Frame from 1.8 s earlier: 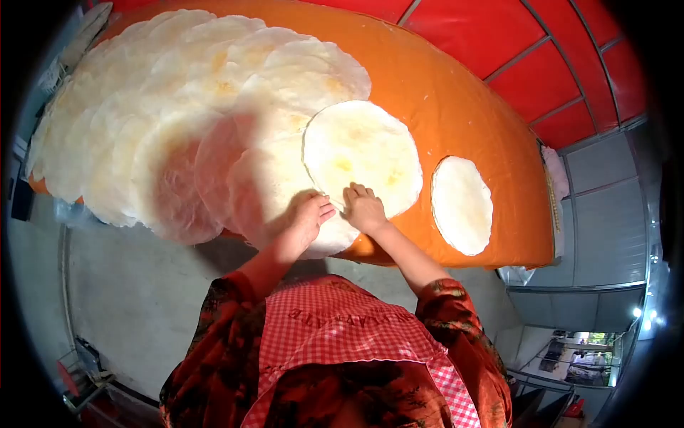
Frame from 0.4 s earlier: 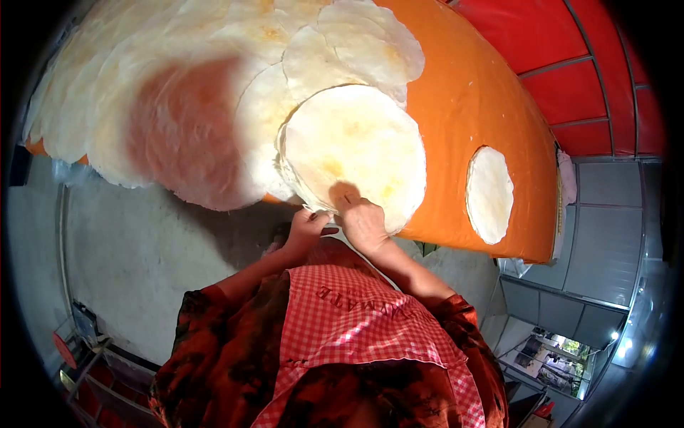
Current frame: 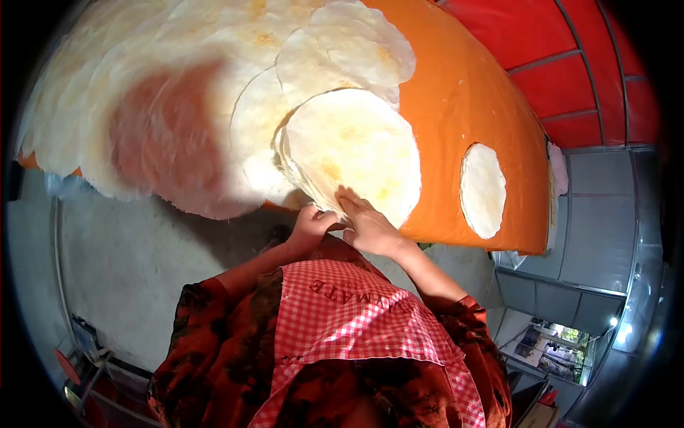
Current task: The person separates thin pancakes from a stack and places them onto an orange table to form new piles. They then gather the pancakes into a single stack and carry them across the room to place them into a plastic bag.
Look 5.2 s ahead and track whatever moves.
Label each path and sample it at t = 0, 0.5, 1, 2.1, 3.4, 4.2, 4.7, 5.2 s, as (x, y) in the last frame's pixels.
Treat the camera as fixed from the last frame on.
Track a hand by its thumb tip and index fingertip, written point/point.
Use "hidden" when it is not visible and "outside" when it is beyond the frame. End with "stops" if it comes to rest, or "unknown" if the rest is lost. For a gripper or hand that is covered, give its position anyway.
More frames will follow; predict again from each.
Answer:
stack of thin pancakes with yellow spots: (351, 158) (398, 104) (398, 6) (379, 33) (347, 71) (312, 119) (306, 128) (310, 126)
left hand: (335, 214)/(336, 217) (370, 161)/(378, 148) (338, 60)/(334, 59) (344, 43)/(341, 45) (304, 99)/(302, 98) (247, 185)/(244, 178) (260, 179)/(264, 176) (266, 176)/(278, 167)
right hand: (349, 224)/(342, 194) (432, 91)/(441, 93) (400, 33)/(398, 26) (355, 59)/(359, 44) (328, 119)/(330, 100) (308, 180)/(302, 164) (290, 187)/(288, 170) (288, 191)/(290, 159)

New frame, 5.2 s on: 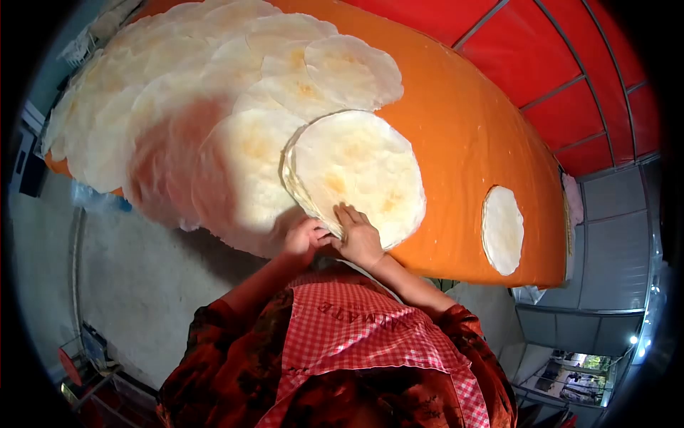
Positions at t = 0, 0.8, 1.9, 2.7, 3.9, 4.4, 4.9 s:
stack of thin pancakes with yellow spots: (356, 178) (353, 175) (262, 166) (257, 166) (385, 185) (399, 206) (425, 211)
left hand: (315, 220)/(326, 213) (217, 242)/(213, 243) (234, 234)/(240, 240) (223, 216)/(225, 210) (319, 217)/(328, 207) (344, 222)/(345, 218) (353, 233)/(355, 219)
right hand: (336, 235)/(339, 206) (350, 217)/(338, 204) (248, 222)/(249, 216) (242, 236)/(245, 211) (441, 223)/(444, 206) (431, 225)/(429, 230) (388, 271)/(402, 233)

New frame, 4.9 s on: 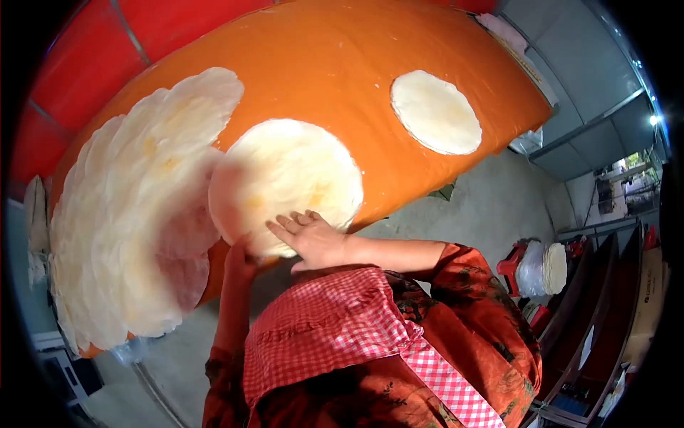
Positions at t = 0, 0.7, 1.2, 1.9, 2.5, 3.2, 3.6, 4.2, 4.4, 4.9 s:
stack of thin pancakes with yellow spots: (286, 185) (275, 121) (313, 163) (310, 162) (312, 163) (314, 163) (314, 151) stops
left hand: (259, 246)/(256, 232) (215, 203)/(228, 190) (267, 191)/(270, 186) (268, 192)/(266, 189) (272, 193)/(268, 188) (266, 202)/(255, 192) (268, 235)/(267, 226) (267, 269)/(262, 255) stops
right hand: (297, 261)/(277, 223) (314, 56)/(315, 50) (372, 156)/(370, 154) (279, 220)/(276, 209) (279, 228)/(275, 224) (314, 263)/(305, 258) (379, 305)/(382, 302) (377, 311)/(376, 313) (363, 301)/(361, 303) (350, 309)/(352, 309)

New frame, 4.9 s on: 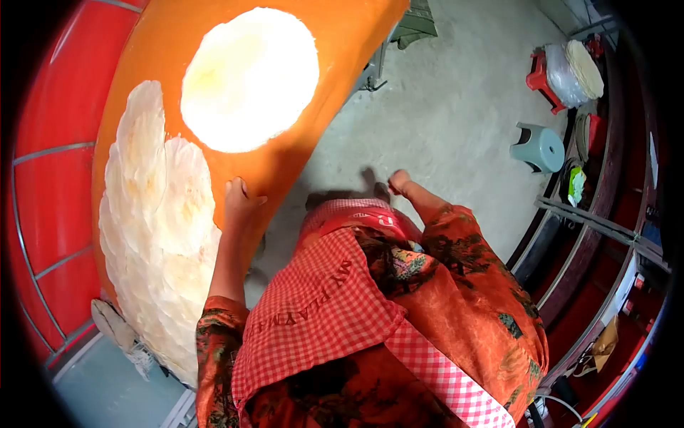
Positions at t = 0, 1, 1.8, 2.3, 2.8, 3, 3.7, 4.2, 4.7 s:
stack of thin pancakes with brown speckles: (142, 123) (142, 123) (142, 132) (146, 159) (144, 167) (143, 168) (163, 187) (178, 192) (173, 198)
left hand: (261, 200)/(244, 192) (185, 258)/(178, 259) (148, 222)/(149, 219) (147, 221)/(149, 214) (149, 224)/(150, 215) (146, 226)/(149, 216) (180, 269)/(178, 268) (183, 257)/(182, 255) (170, 262)/(173, 259)
right hand: (391, 188)/(394, 187) (143, 182)/(135, 175) (141, 177)/(134, 171) (149, 200)/(145, 201) (148, 207)/(141, 206) (149, 210)/(140, 209) (158, 225)/(149, 226) (193, 246)/(177, 240) (184, 252)/(170, 243)

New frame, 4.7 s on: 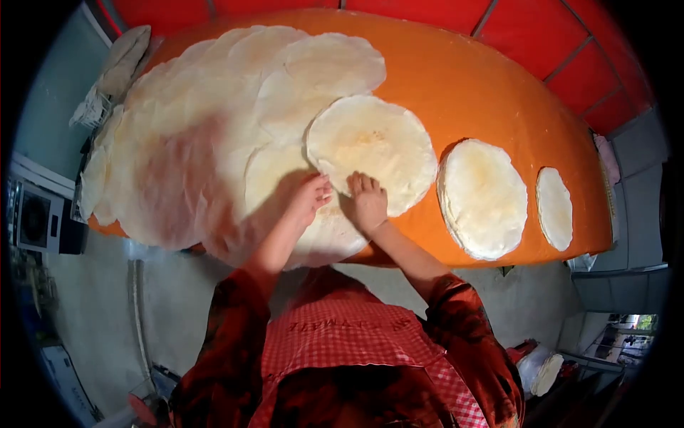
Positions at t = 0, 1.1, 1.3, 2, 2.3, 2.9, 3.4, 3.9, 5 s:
stack of thin pancakes with brown speckles: (371, 155) (277, 189) (287, 194) (292, 207) (278, 193) (214, 209) (201, 207) (169, 187) (331, 50)
left hand: (325, 180)/(325, 180) (252, 244)/(259, 243) (265, 243)/(272, 239) (222, 266)/(220, 265) (222, 253)/(227, 255) (219, 252)/(227, 252) (217, 265)/(219, 250) (202, 215)/(225, 205) (291, 78)/(295, 80)
right hand: (347, 199)/(353, 178) (292, 243)/(289, 228) (285, 246)/(289, 230) (285, 242)/(284, 234) (286, 226)/(288, 219) (215, 251)/(216, 236) (200, 242)/(207, 227) (186, 181)/(199, 163) (319, 86)/(325, 77)

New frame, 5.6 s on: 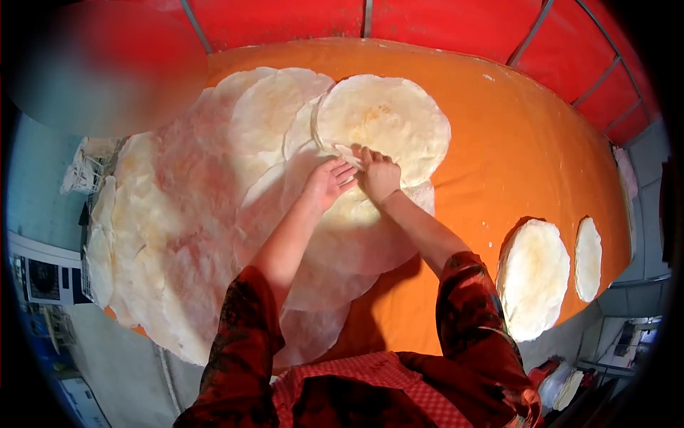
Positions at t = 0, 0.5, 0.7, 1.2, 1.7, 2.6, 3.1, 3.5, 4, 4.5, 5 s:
stack of thin pancakes with brown speckles: (383, 131) (353, 194) (351, 197) (339, 206) (325, 297) (335, 301) (326, 351) (387, 322) (398, 328) (407, 325) (532, 315)
left hand: (338, 159)/(346, 159) (297, 247)/(291, 239) (301, 245)/(299, 237) (292, 239)/(302, 234) (283, 318)/(289, 309) (281, 329)/(287, 317) (245, 330)/(260, 310) (313, 328)/(322, 314) (339, 332)/(339, 315) (338, 337)/(339, 323) (497, 299)/(498, 269)
right hand: (358, 171)/(366, 153) (355, 244)/(351, 237) (349, 249)/(349, 240) (332, 253)/(329, 232) (308, 350)/(302, 335) (297, 355)/(300, 337) (334, 343)/(344, 305) (464, 343)/(466, 326) (457, 339)/(455, 330) (457, 328)/(458, 318) (556, 335)/(561, 326)

